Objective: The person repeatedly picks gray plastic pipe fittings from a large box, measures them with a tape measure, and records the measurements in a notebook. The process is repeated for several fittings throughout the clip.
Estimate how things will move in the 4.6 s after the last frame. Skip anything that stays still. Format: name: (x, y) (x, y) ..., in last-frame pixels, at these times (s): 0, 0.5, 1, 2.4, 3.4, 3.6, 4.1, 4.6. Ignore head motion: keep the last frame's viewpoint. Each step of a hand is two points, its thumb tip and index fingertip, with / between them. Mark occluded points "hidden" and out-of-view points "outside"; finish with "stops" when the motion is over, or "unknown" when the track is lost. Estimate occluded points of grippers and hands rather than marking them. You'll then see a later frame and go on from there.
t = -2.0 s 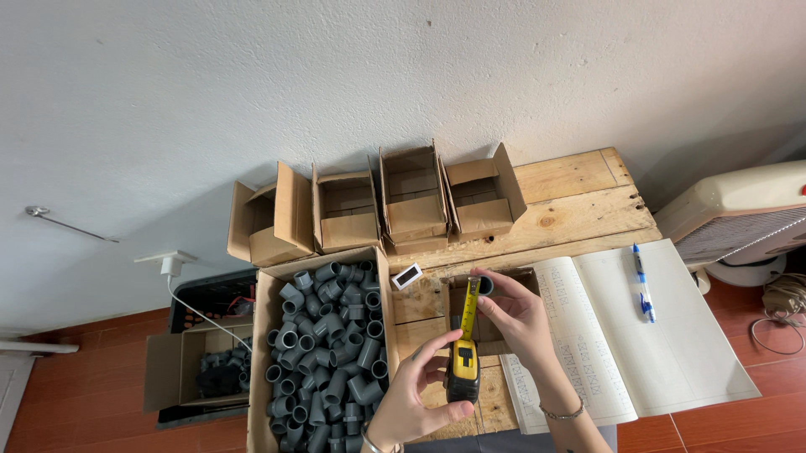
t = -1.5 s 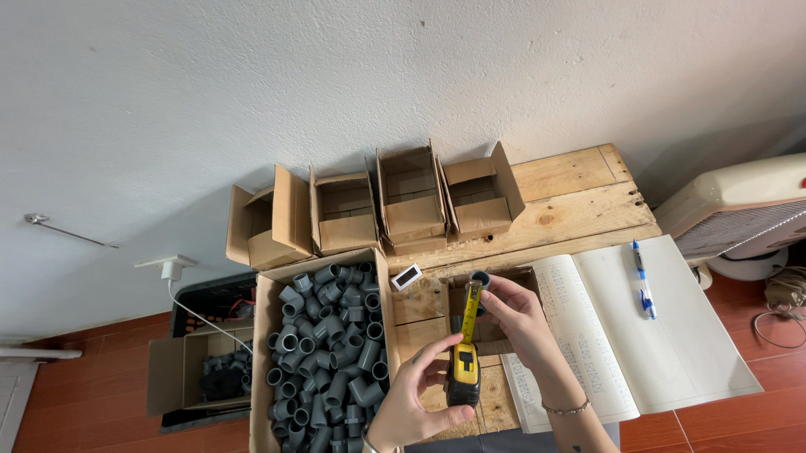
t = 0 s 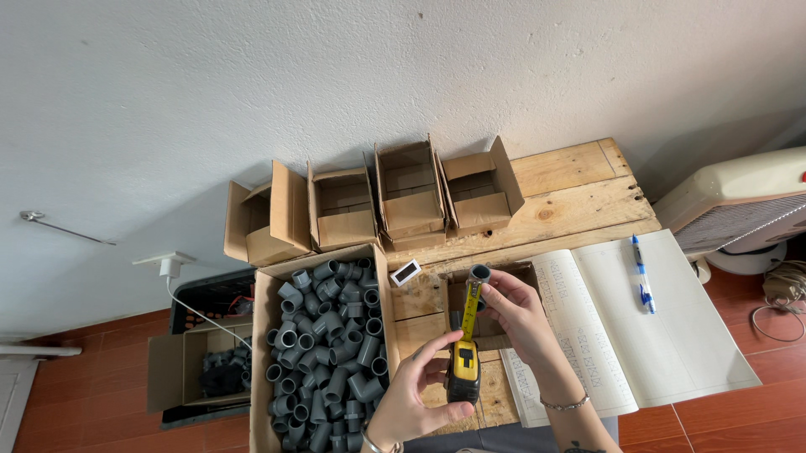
gray plastic elbow fitting: (479, 277) (482, 277) (487, 278) (489, 277) (465, 289) stops
right hand: (482, 288)/(473, 276) (486, 282)/(479, 279) (494, 275)/(487, 281) (496, 275)/(492, 284) (479, 291)/(469, 283) stops

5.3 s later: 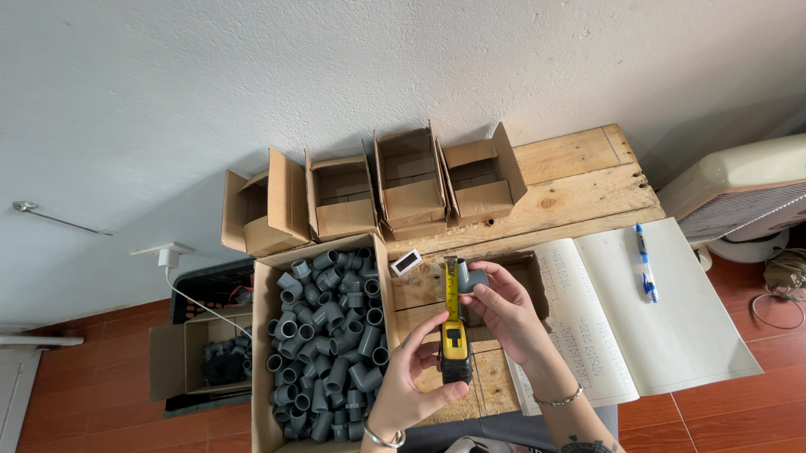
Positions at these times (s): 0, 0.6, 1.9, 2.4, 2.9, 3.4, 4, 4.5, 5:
right hand: (479, 289)/(472, 269) (477, 291)/(475, 271) (478, 292)/(475, 272) (478, 290)/(475, 272) (492, 272)/(474, 266) (492, 268)/(462, 266) (495, 267)/(463, 265) stops

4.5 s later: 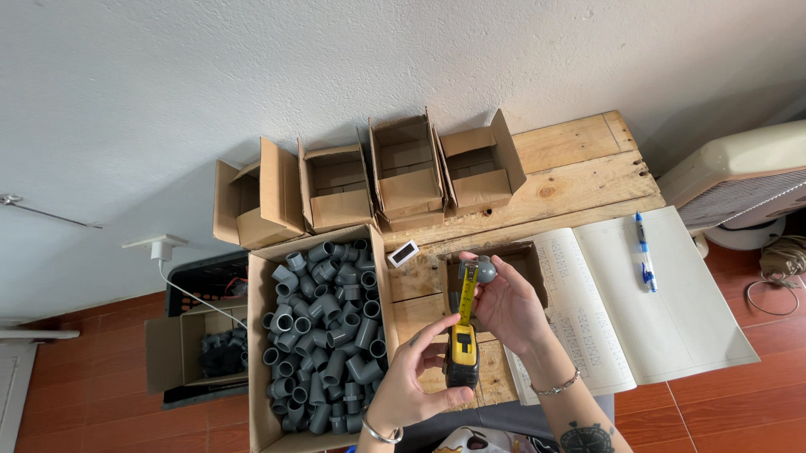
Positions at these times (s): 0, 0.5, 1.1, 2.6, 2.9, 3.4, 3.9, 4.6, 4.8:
yellow and black tape measure: (462, 354) (458, 350) (458, 352) (436, 365) (439, 354) (442, 341) stops
gray plastic elbow fitting: (480, 269) (476, 262) (462, 265) (487, 268) (488, 272) (485, 283) (477, 279) (464, 286) (467, 294)
small open cardboard box: (496, 287) (496, 287) (496, 287) (496, 287) (496, 287) (496, 287) (497, 288) (511, 301) (512, 300)
left hand: (474, 392)/(461, 315) (472, 388)/(456, 313) (472, 390)/(457, 314) (463, 378)/(436, 332) (458, 368)/(430, 326) (463, 350)/(431, 316) (478, 331)/(473, 311) (483, 357)/(483, 346) (483, 352)/(476, 327)
right hand: (493, 258)/(459, 256) (498, 261)/(481, 256) (482, 275)/(465, 259) (491, 283)/(496, 273) (493, 282)/(497, 268) (495, 298)/(484, 275) (485, 291)/(482, 271) (472, 299)/(473, 287) (478, 301)/(482, 289)

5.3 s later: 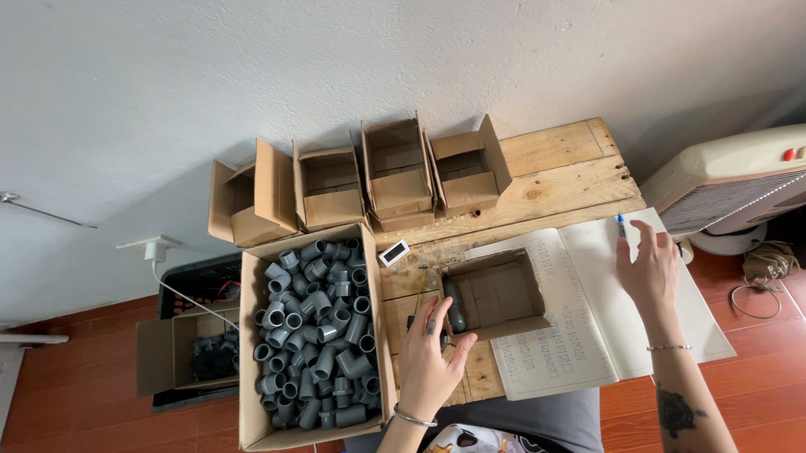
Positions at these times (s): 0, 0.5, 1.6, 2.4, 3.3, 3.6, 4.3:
blue and white pen: (622, 234) (671, 234) (658, 231) (641, 262) (635, 267) stops
left hand: (472, 334)/(451, 299) (478, 338)/(450, 298) (478, 338)/(449, 296) (478, 339)/(448, 296) (444, 343)/(440, 311) (348, 328)/(348, 304) (309, 319)/(325, 294)
right hand: (625, 239)/(633, 223) (657, 237)/(647, 215) (626, 229)/(625, 234) (652, 256)/(633, 239) (564, 266)/(550, 258) (501, 290)/(486, 287) (478, 300)/(462, 295)

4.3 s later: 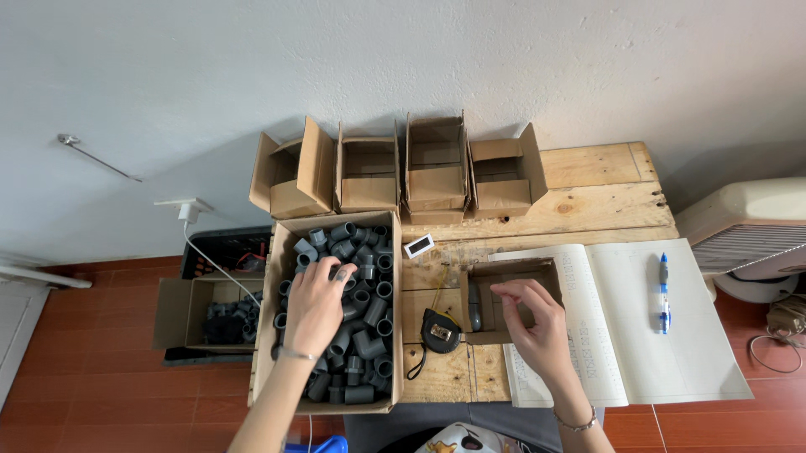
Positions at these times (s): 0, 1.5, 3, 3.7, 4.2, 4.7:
yellow and black tape measure: (440, 332) (443, 329) (471, 345) (471, 348) (473, 350) (479, 354)
gray plastic elbow fitting: (340, 274) (508, 273) (492, 267) (494, 269) (502, 261) (499, 261)
left hand: (335, 295)/(354, 274) (460, 338)/(440, 309) (488, 368)/(477, 311) (489, 370)/(479, 313) (492, 375)/(478, 312) (499, 374)/(486, 316)
right hand: (507, 299)/(492, 292) (500, 281)/(505, 258) (493, 278)/(493, 253) (493, 280)/(494, 255) (499, 271)/(500, 255) (501, 271)/(501, 270)

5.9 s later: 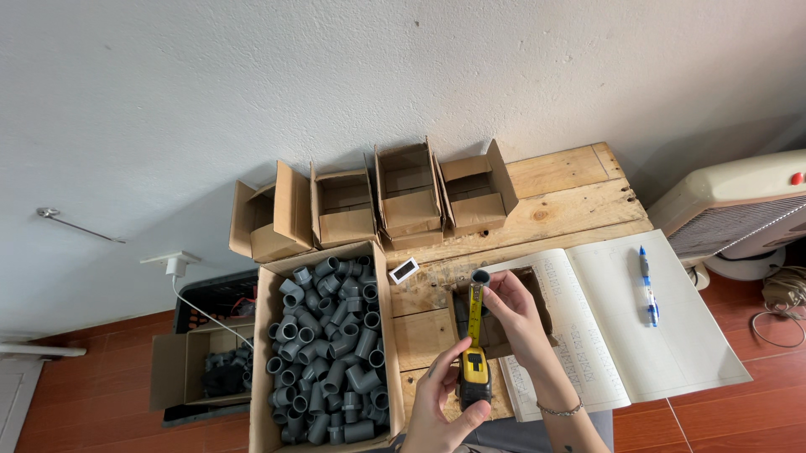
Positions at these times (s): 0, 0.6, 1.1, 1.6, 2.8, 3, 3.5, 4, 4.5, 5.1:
gray plastic elbow fitting: (480, 281) (487, 286) (488, 287) (488, 287) (462, 294) (464, 298) (464, 298) (465, 297) (465, 298) (472, 292)
left hand: (487, 398)/(472, 337) (487, 408)/(473, 346) (488, 408)/(475, 346) (489, 408)/(475, 346) (481, 400)/(462, 339) (479, 400)/(461, 338) (483, 401)/(464, 340) (484, 400)/(465, 339) (484, 399)/(465, 339) (483, 397)/(455, 334)
right hand: (484, 289)/(483, 290) (492, 282)/(495, 292) (492, 282)/(496, 292) (492, 281)/(496, 292) (472, 303)/(462, 291) (476, 304)/(466, 301) (479, 302)/(466, 295) (477, 303)/(472, 305) (478, 303)/(474, 306) (475, 300)/(468, 288)

